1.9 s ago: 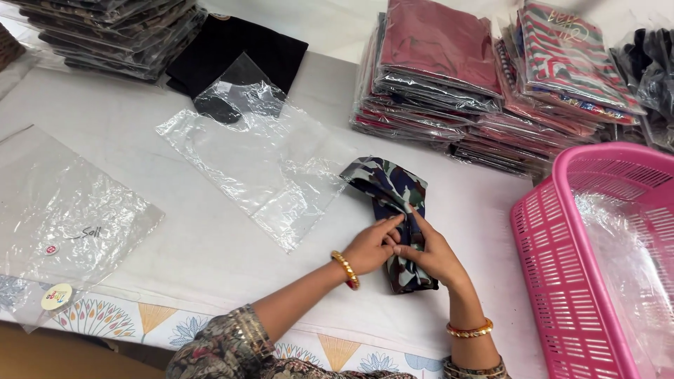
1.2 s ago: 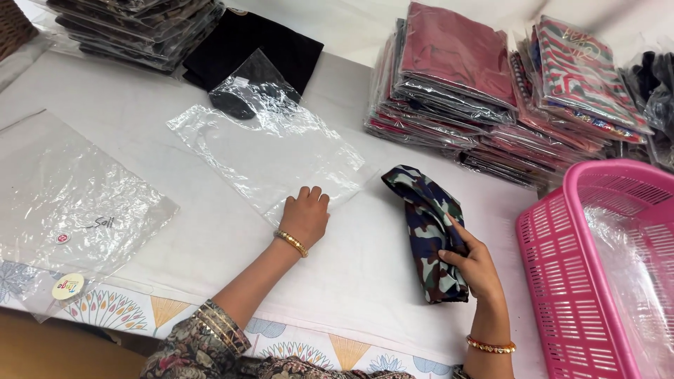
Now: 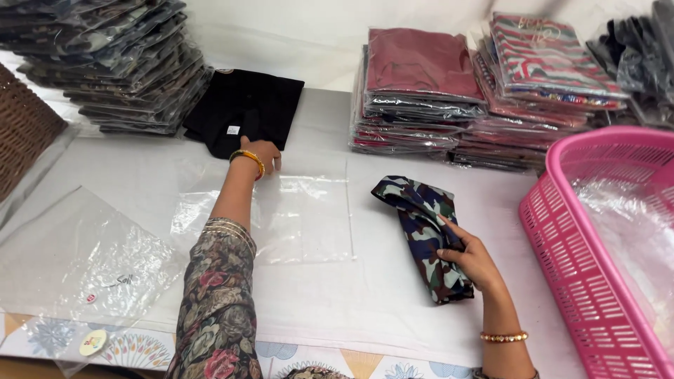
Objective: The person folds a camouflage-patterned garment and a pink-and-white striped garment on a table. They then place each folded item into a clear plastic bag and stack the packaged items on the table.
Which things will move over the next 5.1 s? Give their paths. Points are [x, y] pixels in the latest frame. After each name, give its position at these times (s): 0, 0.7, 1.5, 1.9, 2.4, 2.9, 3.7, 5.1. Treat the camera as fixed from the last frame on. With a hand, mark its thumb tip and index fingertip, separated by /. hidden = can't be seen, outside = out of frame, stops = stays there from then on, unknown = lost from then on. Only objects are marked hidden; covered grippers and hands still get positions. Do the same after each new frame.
camouflage garment: [430, 234] [424, 234] [427, 233] [428, 226] [409, 238] [419, 224] [348, 259] [337, 231]
plain clear plastic bag: [269, 216] [264, 187] [271, 201] [264, 203] [265, 199] [268, 201] [252, 203] [293, 200]
left hand: [271, 172]/[278, 161] [240, 227]/[266, 224] [328, 236]/[323, 235] [326, 245]/[327, 229] [327, 231]/[326, 233] [319, 248]/[332, 227] [315, 239]/[332, 226] [342, 250]/[370, 215]
right hand: [439, 254]/[438, 214] [438, 255]/[436, 217] [438, 257]/[438, 217] [443, 255]/[441, 212] [429, 269]/[421, 224] [437, 262]/[433, 215] [409, 289]/[371, 256] [373, 264]/[358, 232]

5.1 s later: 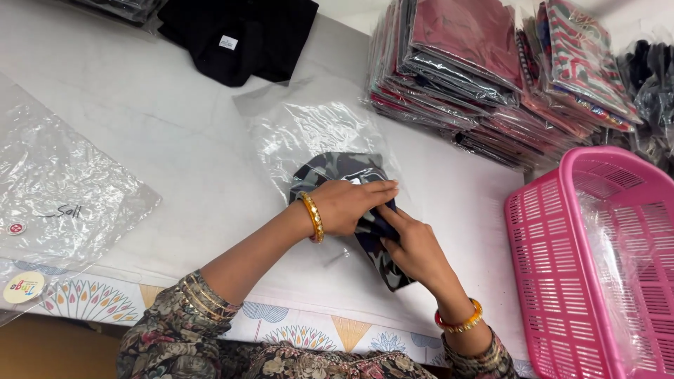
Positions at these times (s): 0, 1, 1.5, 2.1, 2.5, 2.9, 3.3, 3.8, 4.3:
camouflage garment: [353, 200] [359, 208] [358, 195] [366, 214] [360, 212] [356, 214] [363, 217] [367, 217] [361, 214]
plain clear plastic bag: [321, 158] [335, 171] [337, 169] [339, 178] [335, 176] [329, 173] [338, 177] [334, 177] [329, 174]
left hand: [353, 221]/[392, 190] [321, 249]/[326, 213] [312, 249]/[298, 209] [303, 243]/[291, 212] [320, 269]/[311, 235] [341, 268]/[363, 237] [328, 252]/[350, 230] [330, 249]/[346, 237] [329, 250]/[346, 225]
right hand: [386, 243]/[376, 206] [356, 303]/[339, 254] [398, 257]/[382, 226] [402, 268]/[390, 248] [394, 278]/[368, 248] [363, 261]/[346, 234] [379, 250]/[373, 243] [328, 240]/[316, 215] [311, 230]/[292, 198]

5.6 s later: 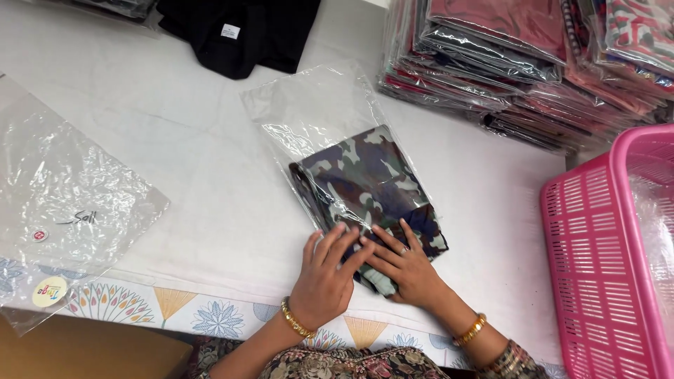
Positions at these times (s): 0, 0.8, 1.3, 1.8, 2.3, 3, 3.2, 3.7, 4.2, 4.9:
camouflage garment: [369, 202] [331, 142] [333, 141] [338, 128] [332, 126] [335, 130] [328, 128] [337, 135] [333, 137] [331, 145]
plain clear plastic bag: [339, 163] [339, 163] [346, 161] [353, 149] [344, 143] [349, 153] [342, 157] [344, 162] [337, 162] [335, 171]
left hand: [348, 274]/[369, 244] [357, 296]/[367, 289] [361, 298]/[370, 294] [367, 234]/[378, 230] [362, 234]/[370, 230] [349, 223]/[358, 216] [350, 220]/[353, 193] [305, 225]/[324, 212] [304, 214]/[277, 180] [292, 222]/[292, 193]
right hand: [385, 293]/[360, 253] [340, 210]/[309, 176] [355, 205]/[316, 168] [287, 121]/[284, 90] [282, 125]/[258, 95] [293, 141]/[271, 115] [326, 168]/[313, 134] [416, 223]/[406, 213] [410, 176]/[409, 180] [401, 196]/[406, 180]

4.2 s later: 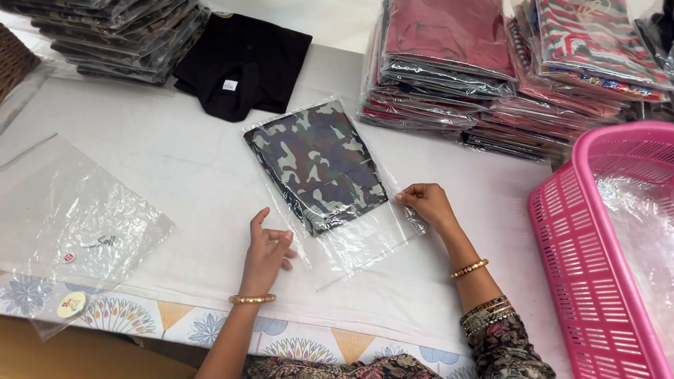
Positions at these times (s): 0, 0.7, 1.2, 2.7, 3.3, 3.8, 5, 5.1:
camouflage garment: [317, 166] [312, 173] [313, 174] [311, 195] [318, 192] [316, 190] [316, 197] [316, 198]
plain clear plastic bag: [330, 189] [322, 196] [319, 189] [313, 199] [318, 197] [316, 195] [316, 200] [315, 201]
left hand: [294, 236]/[270, 209] [285, 245]/[284, 219] [281, 244]/[281, 232] [310, 176]/[310, 152] [334, 169]/[328, 139] [334, 171]/[327, 141] stops
right hand: [398, 195]/[400, 199] [388, 214]/[392, 199] [391, 224]/[385, 215] [325, 251]/[320, 210] [323, 265]/[317, 214] [322, 267]/[316, 213] [323, 270]/[316, 219] [323, 271]/[316, 219]

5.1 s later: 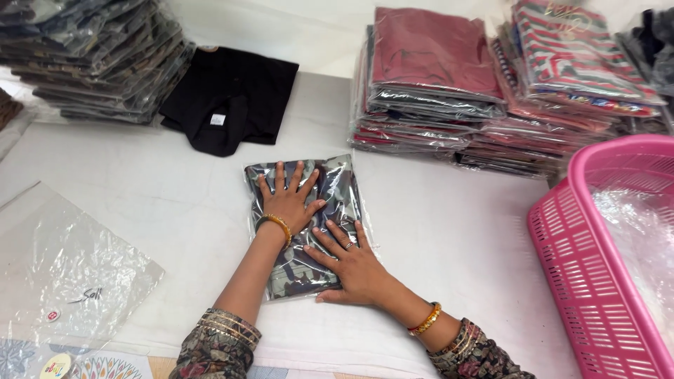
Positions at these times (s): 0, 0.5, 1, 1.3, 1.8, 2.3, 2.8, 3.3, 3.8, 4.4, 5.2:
camouflage garment: [305, 226] [306, 224] [304, 223] [304, 228] [299, 221] [304, 220] [306, 218] [300, 220] [364, 186] [454, 46] [447, 32]
plain clear plastic bag: [305, 228] [307, 228] [305, 226] [304, 230] [301, 223] [307, 223] [309, 221] [301, 223] [363, 187] [451, 51] [445, 36]
left hand: [324, 201]/[318, 171] [349, 194]/[347, 165] [347, 192]/[348, 165] [317, 185]/[319, 168] [278, 305]/[284, 259] [231, 292]/[225, 261] [250, 264]/[233, 238] [270, 248]/[240, 214] [307, 208]/[261, 131] [402, 68]/[383, 22] [443, 81]/[445, 58]
right hand: [315, 301]/[306, 248] [316, 302]/[308, 247] [315, 300]/[305, 246] [314, 299]/[304, 248] [351, 284]/[326, 255] [384, 266]/[394, 231] [363, 231]/[373, 204] [336, 237]/[351, 192] [418, 200]/[453, 129] [487, 74]/[536, 24] [452, 71]/[460, 49]

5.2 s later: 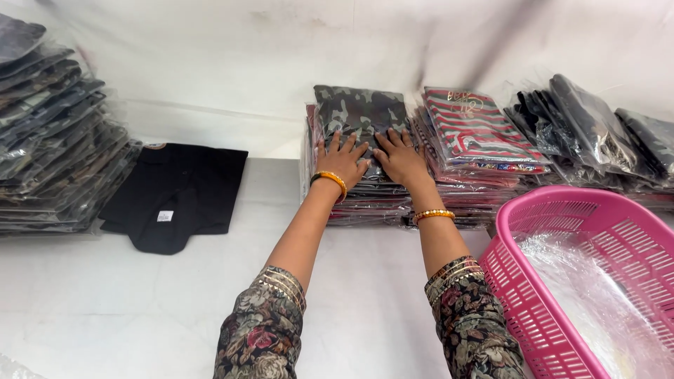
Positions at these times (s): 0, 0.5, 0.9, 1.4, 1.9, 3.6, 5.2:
camouflage garment: [362, 124] [362, 138] stops
plain clear plastic bag: [362, 127] [362, 141] stops
clear printed bag with round sticker: [13, 368] [13, 368] [13, 368] [13, 368] outside outside outside
left hand: [368, 162]/[366, 143] [316, 205]/[317, 171] [150, 293]/[156, 251] outside outside [85, 305]/[49, 298] unknown
right hand: [375, 152]/[378, 134] [374, 226]/[370, 211] [337, 354]/[327, 312] [329, 336]/[321, 304] [331, 338]/[322, 305] [637, 297]/[643, 254] [309, 363]/[291, 328]

